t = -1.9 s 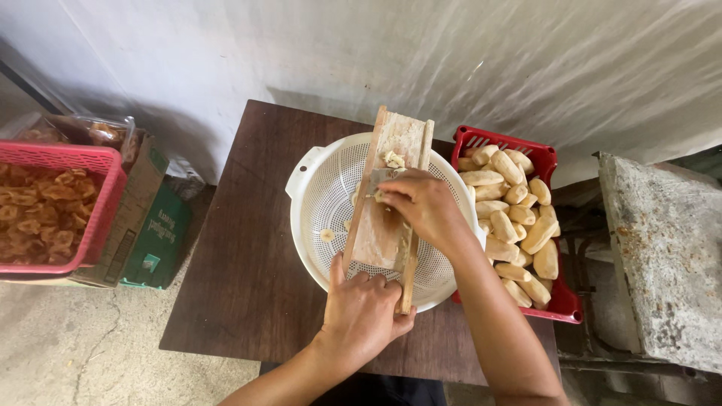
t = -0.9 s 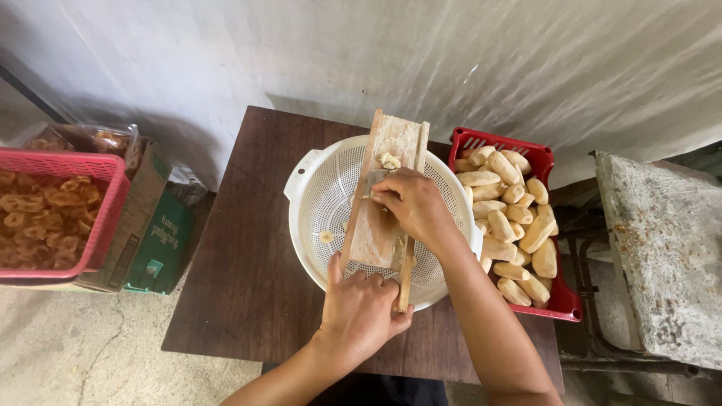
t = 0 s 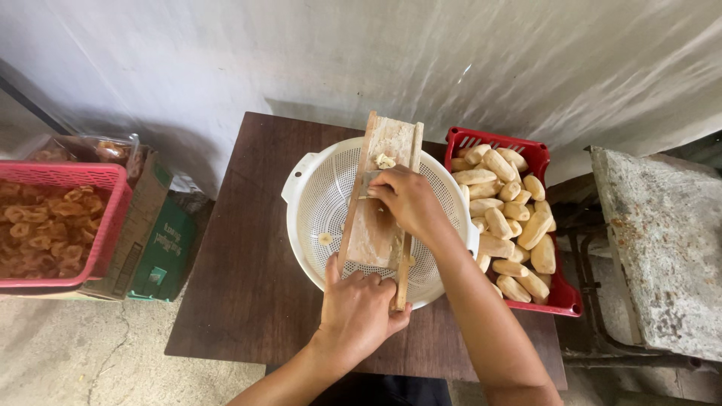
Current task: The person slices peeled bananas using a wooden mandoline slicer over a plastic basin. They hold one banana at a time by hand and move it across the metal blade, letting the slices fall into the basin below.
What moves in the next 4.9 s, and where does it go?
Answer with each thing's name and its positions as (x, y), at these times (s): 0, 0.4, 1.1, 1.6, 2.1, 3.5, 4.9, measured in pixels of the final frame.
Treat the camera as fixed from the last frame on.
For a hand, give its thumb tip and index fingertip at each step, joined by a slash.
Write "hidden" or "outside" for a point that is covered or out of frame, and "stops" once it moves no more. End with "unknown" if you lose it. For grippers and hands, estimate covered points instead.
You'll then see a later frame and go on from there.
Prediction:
right hand: (372, 190)/(374, 185) (382, 186)/(380, 182) (390, 204)/(389, 197) (387, 200)/(389, 196) (377, 200)/(382, 196) (378, 203)/(379, 199) (370, 199)/(377, 192)

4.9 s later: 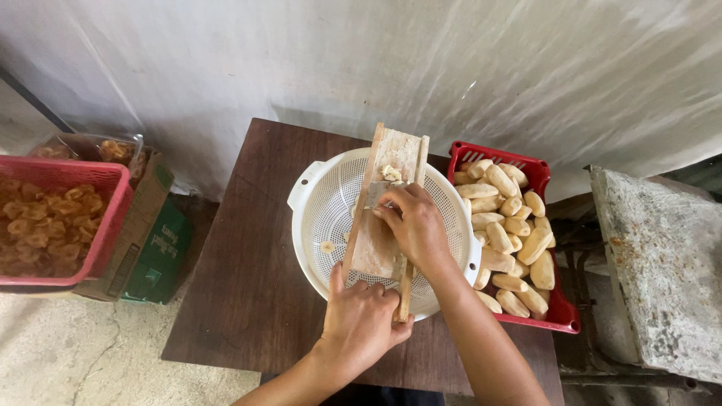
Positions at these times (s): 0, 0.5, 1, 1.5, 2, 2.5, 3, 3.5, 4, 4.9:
right hand: (379, 209)/(386, 203) (380, 211)/(380, 204) (377, 206)/(386, 203) (374, 212)/(383, 205) (379, 211)/(383, 204) (376, 209)/(388, 203) (384, 211)/(389, 201) (384, 208)/(388, 200) (383, 210)/(384, 201) (398, 208)/(392, 201)

